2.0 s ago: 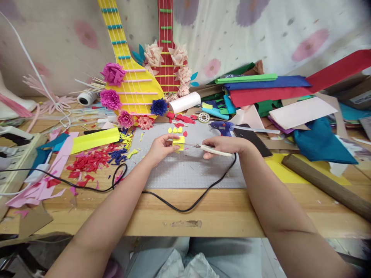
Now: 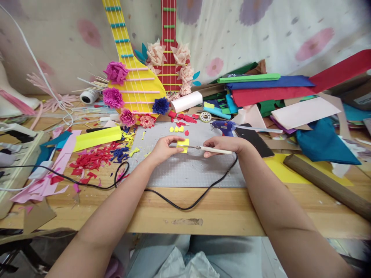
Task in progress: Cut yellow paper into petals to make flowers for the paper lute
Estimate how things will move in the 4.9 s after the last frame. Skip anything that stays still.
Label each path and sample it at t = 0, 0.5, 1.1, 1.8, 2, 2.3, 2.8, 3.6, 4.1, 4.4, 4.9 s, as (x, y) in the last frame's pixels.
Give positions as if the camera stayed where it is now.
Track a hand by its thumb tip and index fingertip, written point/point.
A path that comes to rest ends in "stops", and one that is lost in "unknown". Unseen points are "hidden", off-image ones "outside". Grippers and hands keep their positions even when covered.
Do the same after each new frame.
white-handled scissors: (206, 148) (206, 148) (208, 140) (211, 143) stops
small folded yellow paper piece: (183, 144) (182, 145) (151, 127) (159, 137) (145, 134) (142, 132) (159, 133) (164, 131) (165, 133) (167, 131) (170, 130)
left hand: (186, 151)/(185, 141) (183, 151)/(183, 139) (156, 131)/(150, 123) (161, 144)/(159, 133) (149, 140)/(146, 130) (147, 138)/(143, 127) (162, 141)/(159, 132) (166, 132)/(165, 131) (165, 135)/(161, 124) (171, 135)/(164, 125) (175, 133)/(170, 133)
right hand: (202, 157)/(211, 155) (203, 156)/(212, 155) (208, 145)/(213, 148) (161, 145)/(166, 138) (153, 146)/(157, 139) (145, 140)/(149, 132) (169, 132)/(176, 125) (165, 132)/(172, 126) (167, 135)/(170, 127) (170, 136)/(172, 132) (171, 134)/(177, 132)

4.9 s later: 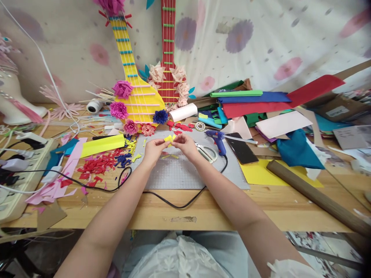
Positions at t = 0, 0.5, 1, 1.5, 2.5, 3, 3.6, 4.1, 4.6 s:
white-handled scissors: (205, 151) (205, 151) (199, 150) (200, 149) (151, 144) (147, 145) (142, 148) (143, 143) (152, 140)
small folded yellow paper piece: (169, 139) (168, 139) (158, 138) (132, 134) (137, 131) (137, 135) (132, 138) (129, 139) (134, 137)
left hand: (173, 142)/(169, 142) (172, 143)/(168, 144) (161, 138)/(159, 139) (134, 136)/(133, 136) (140, 133)/(138, 133) (140, 136)/(138, 137) (136, 139)/(134, 138) (131, 138)/(133, 137) (137, 138)/(140, 134)
right hand: (170, 143)/(175, 141) (169, 145)/(174, 141) (193, 146)/(194, 143) (204, 152)/(205, 151) (146, 149)/(154, 152) (142, 150)/(150, 153) (137, 150)/(147, 155) (147, 154)/(153, 146) (156, 147)/(161, 141)

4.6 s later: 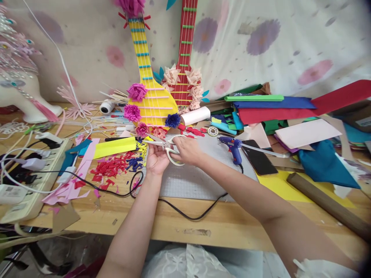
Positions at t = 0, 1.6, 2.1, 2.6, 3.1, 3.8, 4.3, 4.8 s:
white-handled scissors: (168, 147) (175, 151) (173, 150) (172, 151) (173, 152) (165, 155) (170, 156) (174, 155)
small folded yellow paper piece: (147, 141) (155, 137) (156, 137) (154, 138) (155, 139) (139, 144) (152, 144) (156, 144)
left hand: (149, 142)/(153, 139) (159, 139)/(156, 140) (158, 140)/(156, 139) (157, 140)/(155, 138) (157, 141)/(155, 141) (141, 145)/(138, 144) (154, 146)/(154, 145) (158, 145)/(157, 143)
right hand: (169, 152)/(174, 146) (169, 154)/(175, 159) (165, 153)/(171, 157) (165, 152)/(170, 157) (164, 152)/(170, 157) (158, 162)/(166, 164) (162, 159)/(169, 163) (166, 157)/(173, 160)

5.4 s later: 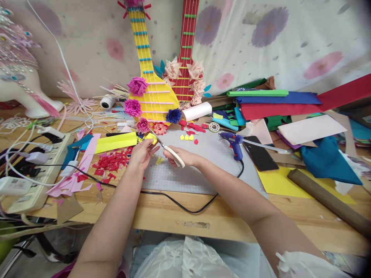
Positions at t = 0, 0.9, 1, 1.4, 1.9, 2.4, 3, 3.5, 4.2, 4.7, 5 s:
white-handled scissors: (169, 151) (173, 150) (174, 150) (174, 140) (167, 142) (180, 147) (181, 147) (179, 147) (174, 151) (172, 148) (175, 148)
small folded yellow paper piece: (150, 138) (152, 139) (151, 139) (153, 140) (148, 144) (157, 134) (163, 137) (162, 137) (155, 143) (158, 146) (164, 146)
left hand: (153, 140)/(152, 138) (154, 141)/(152, 141) (154, 141)/(152, 141) (155, 142)/(154, 141) (151, 147)/(150, 145) (159, 136)/(157, 136) (165, 138)/(164, 137) (164, 138)/(163, 137) (155, 145)/(156, 141) (160, 149)/(158, 147) (166, 151)/(161, 145)
right hand: (161, 154)/(169, 157) (166, 155)/(174, 157) (167, 156)/(175, 158) (163, 144)/(171, 148) (157, 147)/(165, 142) (174, 152)/(179, 156) (174, 149)/(179, 154) (172, 149)/(178, 152) (168, 156)/(175, 156) (164, 143)/(166, 154) (164, 141)/(163, 148)

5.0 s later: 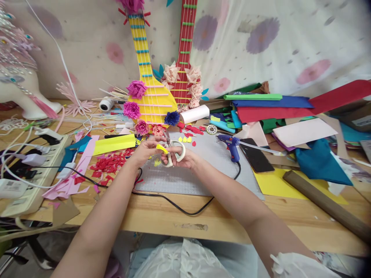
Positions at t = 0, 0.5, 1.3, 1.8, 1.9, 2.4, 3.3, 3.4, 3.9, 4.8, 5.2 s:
white-handled scissors: (173, 150) (185, 135) (183, 147) (177, 149) (174, 151) (172, 151) (163, 152) (161, 151) (175, 152) (172, 149) (170, 147)
small folded yellow paper piece: (162, 148) (168, 143) (162, 135) (160, 133) (159, 135) (160, 137) (148, 140) (145, 140) (152, 138) (157, 137) (156, 138)
left hand: (164, 153)/(159, 147) (170, 150)/(171, 142) (164, 136)/(162, 136) (161, 134)/(162, 136) (160, 135)/(163, 137) (160, 140)/(164, 139) (150, 143)/(153, 142) (148, 143)/(150, 143) (153, 139)/(152, 140) (157, 140)/(161, 139) (157, 139)/(162, 139)
right hand: (162, 144)/(161, 150) (171, 142)/(179, 139) (175, 151)/(182, 150) (167, 153)/(175, 153) (165, 156)/(175, 152) (167, 155)/(177, 149) (161, 155)/(168, 151) (159, 155)/(166, 151) (169, 157)/(175, 157) (171, 152)/(178, 147) (172, 150)/(177, 145)

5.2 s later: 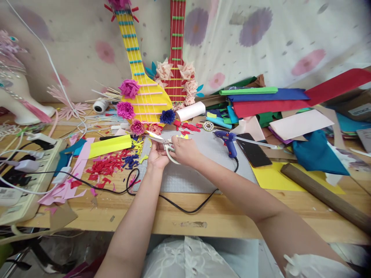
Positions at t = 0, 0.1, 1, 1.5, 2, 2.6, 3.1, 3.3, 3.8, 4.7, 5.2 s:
white-handled scissors: (166, 146) (166, 146) (173, 145) (174, 148) (174, 148) (171, 149) (169, 150) (167, 151) (169, 152) (169, 152) (169, 146)
small folded yellow paper piece: (152, 137) (152, 138) (149, 139) (155, 136) (156, 136) (155, 137) (151, 138) (149, 140) (151, 142) (152, 145) (152, 145)
left hand: (153, 138)/(157, 138) (153, 139)/(157, 138) (150, 140)/(150, 141) (158, 135)/(155, 138) (160, 136)/(157, 139) (158, 136)/(156, 139) (154, 138)/(152, 139) (151, 140)/(150, 141) (154, 141)/(152, 143) (156, 144)/(151, 147) (154, 146)/(153, 146)
right hand: (168, 149)/(173, 144) (168, 149)/(173, 144) (163, 143)/(171, 150) (165, 152)/(173, 155) (164, 149)/(172, 153) (162, 150)/(170, 154) (160, 152)/(169, 155) (158, 154)/(167, 156) (161, 157)/(169, 160) (162, 156)/(171, 157) (159, 144)/(164, 152)

